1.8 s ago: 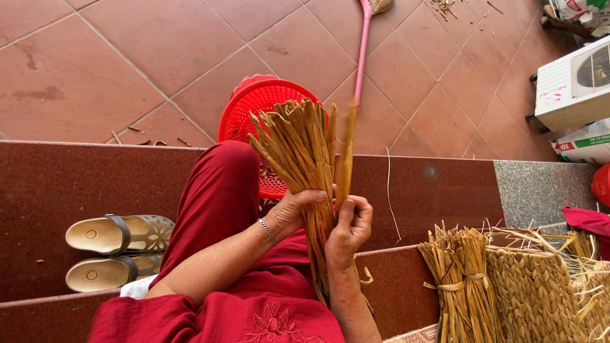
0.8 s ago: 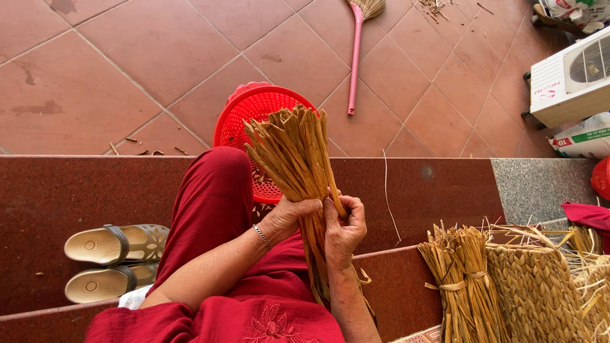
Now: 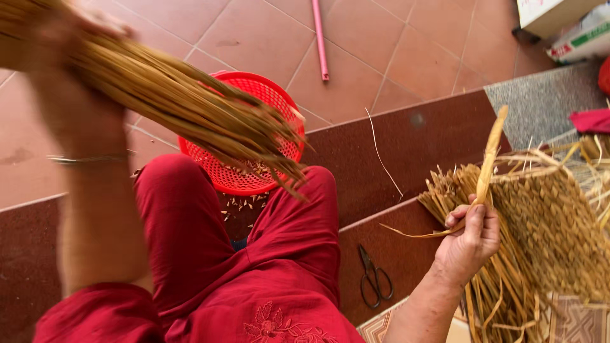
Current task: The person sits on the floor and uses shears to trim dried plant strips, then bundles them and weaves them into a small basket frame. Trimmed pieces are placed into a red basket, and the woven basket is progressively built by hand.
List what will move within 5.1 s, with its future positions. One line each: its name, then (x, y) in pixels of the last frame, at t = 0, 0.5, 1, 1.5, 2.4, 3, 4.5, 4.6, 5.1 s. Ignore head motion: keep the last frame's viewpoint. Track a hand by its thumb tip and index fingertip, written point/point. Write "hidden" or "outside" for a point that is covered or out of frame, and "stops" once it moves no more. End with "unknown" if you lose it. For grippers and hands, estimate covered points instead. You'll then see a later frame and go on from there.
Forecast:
bundle of dried plant strips: (124, 74) (250, 65) (277, 128) (252, 124) (265, 159) (272, 181) (275, 148) stops
flat dried plant strip: (482, 186) (372, 151) (271, 87) (307, 168) (298, 129) (300, 150) (290, 128) (290, 127) (293, 135)
left hand: (70, 33)/(90, 39) (266, 87)/(259, 65) (289, 149)/(307, 121) (287, 130)/(283, 106) (302, 156)/(295, 162) (304, 177)/(305, 171) (287, 115)/(282, 119) (286, 116)/(282, 119) (289, 121)/(285, 113)
right hand: (482, 205)/(474, 200) (378, 164)/(377, 157) (310, 130)/(310, 134) (313, 170)/(302, 154) (317, 128)/(318, 114) (324, 135)/(303, 126) (293, 138)/(298, 128) (295, 136)/(298, 127) (291, 144)/(298, 144)

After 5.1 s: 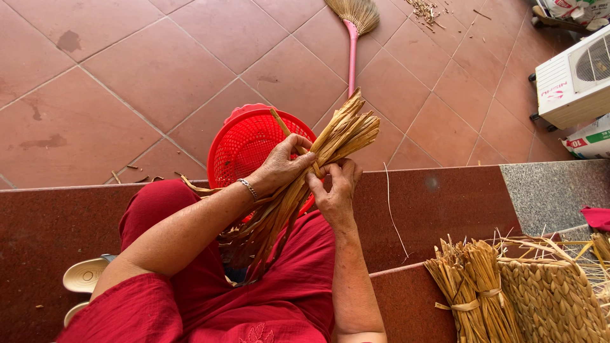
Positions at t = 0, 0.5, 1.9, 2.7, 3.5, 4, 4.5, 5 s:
bundle of dried plant strips: (300, 181) (303, 183) (306, 193) (302, 199) (316, 176) (326, 169) (318, 177) (344, 192)
flat dried plant strip: (315, 168) (322, 164) (328, 169) (321, 175) (347, 146) (376, 162) (378, 177) (400, 217)
left hand: (314, 155)/(310, 148) (313, 147)/(316, 143) (315, 174)/(324, 162) (315, 174)/(312, 170) (314, 200)/(314, 179) (294, 195)/(309, 146) (296, 170)/(294, 167) (267, 158)/(272, 150)
right hand: (313, 175)/(319, 177) (320, 175)/(329, 156) (308, 175)/(324, 165) (303, 183)/(314, 168) (346, 166)/(343, 149) (353, 167)/(354, 151) (362, 176)/(359, 163) (403, 210)/(397, 198)

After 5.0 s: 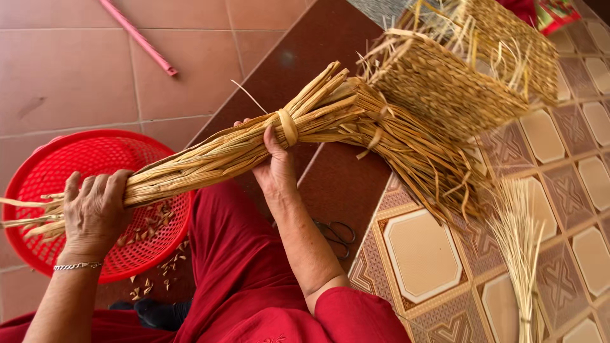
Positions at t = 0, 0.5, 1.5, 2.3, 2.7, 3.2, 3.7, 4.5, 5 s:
bundle of dried plant strips: (219, 154) (479, 195) (436, 128) outside stops
flat dried plant strip: (287, 127) (534, 183) (390, 130) hidden hidden hidden hidden hidden hidden
red plastic basket: (100, 205) (100, 205) (100, 205) (117, 209) (133, 222) (97, 207) (100, 181) (60, 193) (60, 193)
partly woven basket frame: (443, 86) (443, 86) (443, 86) (473, 49) (393, 69) (333, 114) (111, 282) (39, 341) outside
left hand: (126, 191)/(119, 181) (104, 204)/(82, 181) (112, 215)/(105, 204) (135, 254)/(115, 261) (156, 270)/(157, 272) (138, 247)/(144, 245) (119, 249)/(121, 252) outside outside
right hand: (273, 127)/(264, 116) (510, 176)/(520, 170) (392, 149)/(405, 117) (433, 27)/(444, 24) (418, 1)/(417, 14) unknown

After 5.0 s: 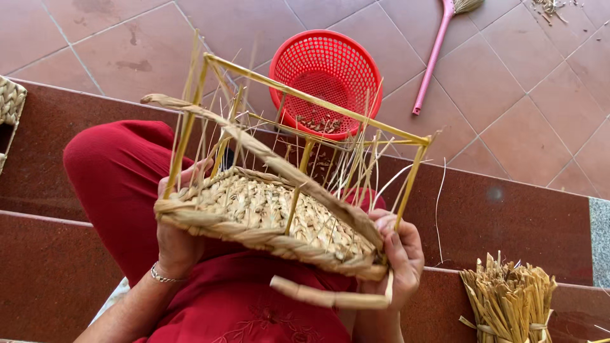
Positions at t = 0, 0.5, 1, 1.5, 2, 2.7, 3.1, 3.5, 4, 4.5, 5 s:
partly woven basket frame: (286, 195) (311, 157) (313, 149) (301, 160) (297, 162) stops
left hand: (185, 192)/(194, 171) (216, 152)/(234, 146) (228, 138)/(235, 128) (240, 175)/(239, 154) (351, 194)/(360, 176) (296, 230)/(293, 226) (241, 202)/(242, 194) (334, 257)/(348, 233) (344, 205)/(353, 190) (329, 243)/(341, 224) (335, 250)/(339, 225)
right hand: (392, 234)/(386, 226) (389, 190)/(384, 187) (389, 182)/(386, 177) (384, 203)/(380, 192) (374, 200)/(380, 192) (369, 197)/(380, 203) (370, 200)/(379, 208) (367, 195)/(380, 193) (363, 216)/(366, 200) (371, 206)/(368, 201) (367, 212)/(366, 204)

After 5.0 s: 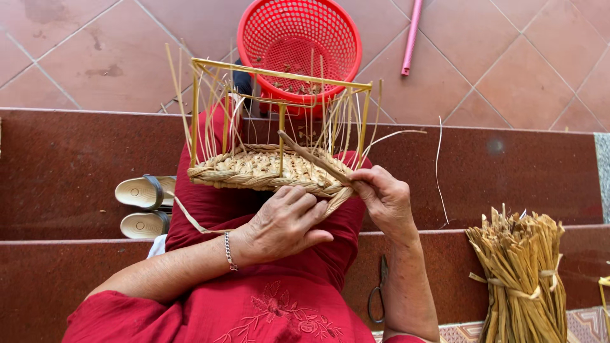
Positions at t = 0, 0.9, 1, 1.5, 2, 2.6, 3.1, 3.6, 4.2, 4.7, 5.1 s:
partly woven basket frame: (276, 146) (273, 146) (273, 145) (279, 147) (275, 146) (275, 145) (224, 162) (261, 143) (277, 142) stops
long thin pale strip: (437, 171) (437, 171) (437, 171) (437, 171) (437, 171) (437, 171) (427, 164) (439, 142) (507, 101) (413, 69) (408, 70)
short thin pale strip: hidden hidden hidden (402, 178) (385, 152) hidden hidden hidden hidden hidden hidden
left hand: (324, 228)/(324, 202) (336, 203)/(342, 165) (318, 195)/(319, 163) (296, 182)/(289, 178) (283, 193)/(276, 189) (260, 189)/(261, 181) (196, 213)/(196, 204) (251, 186)/(250, 177) (286, 165)/(278, 161) (286, 168)/(276, 164) (283, 174)/(273, 172)
right hand: (354, 183)/(352, 175) (343, 187)/(338, 175) (342, 187)/(338, 173) (341, 182)/(346, 183) (340, 174)/(347, 175) (402, 192)/(406, 189) (425, 203)/(433, 201) (403, 179)/(406, 176) (395, 157)/(394, 154) (367, 140)/(365, 139) (351, 155)/(351, 152)

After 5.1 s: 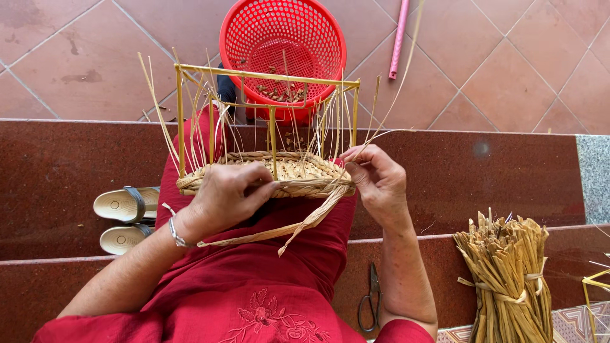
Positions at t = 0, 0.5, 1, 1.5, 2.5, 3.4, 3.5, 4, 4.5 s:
bundle of dried plant strips: (510, 297) (510, 297) (510, 297) (510, 297) (475, 300) (472, 319) (470, 315) (451, 308) (451, 308)
partly woven basket frame: (267, 152) (265, 151) (270, 156) (284, 151) (281, 151) (281, 151) (281, 151) (281, 151) (274, 146)
long thin pale strip: (402, 84) (377, 84) (388, 107) hidden hidden hidden hidden hidden hidden
long dried plant strip: hidden hidden hidden hidden hidden (366, 252) (323, 232) (184, 184) (81, 175)
left hand: (277, 186)/(267, 185) (274, 207)/(263, 205) (304, 210)/(325, 187) (299, 193)/(310, 186) (380, 261)/(404, 236) (280, 239)/(277, 236) (223, 217)/(222, 207) (18, 167)/(33, 150) (96, 133)/(80, 121)
right hand: (346, 165)/(346, 162) (337, 173)/(342, 169) (345, 175)/(365, 152) (426, 214)/(427, 212) (434, 263)/(446, 259) (443, 296)/(453, 281) (443, 298)/(456, 282) (395, 207)/(399, 196) (350, 168)/(350, 160)

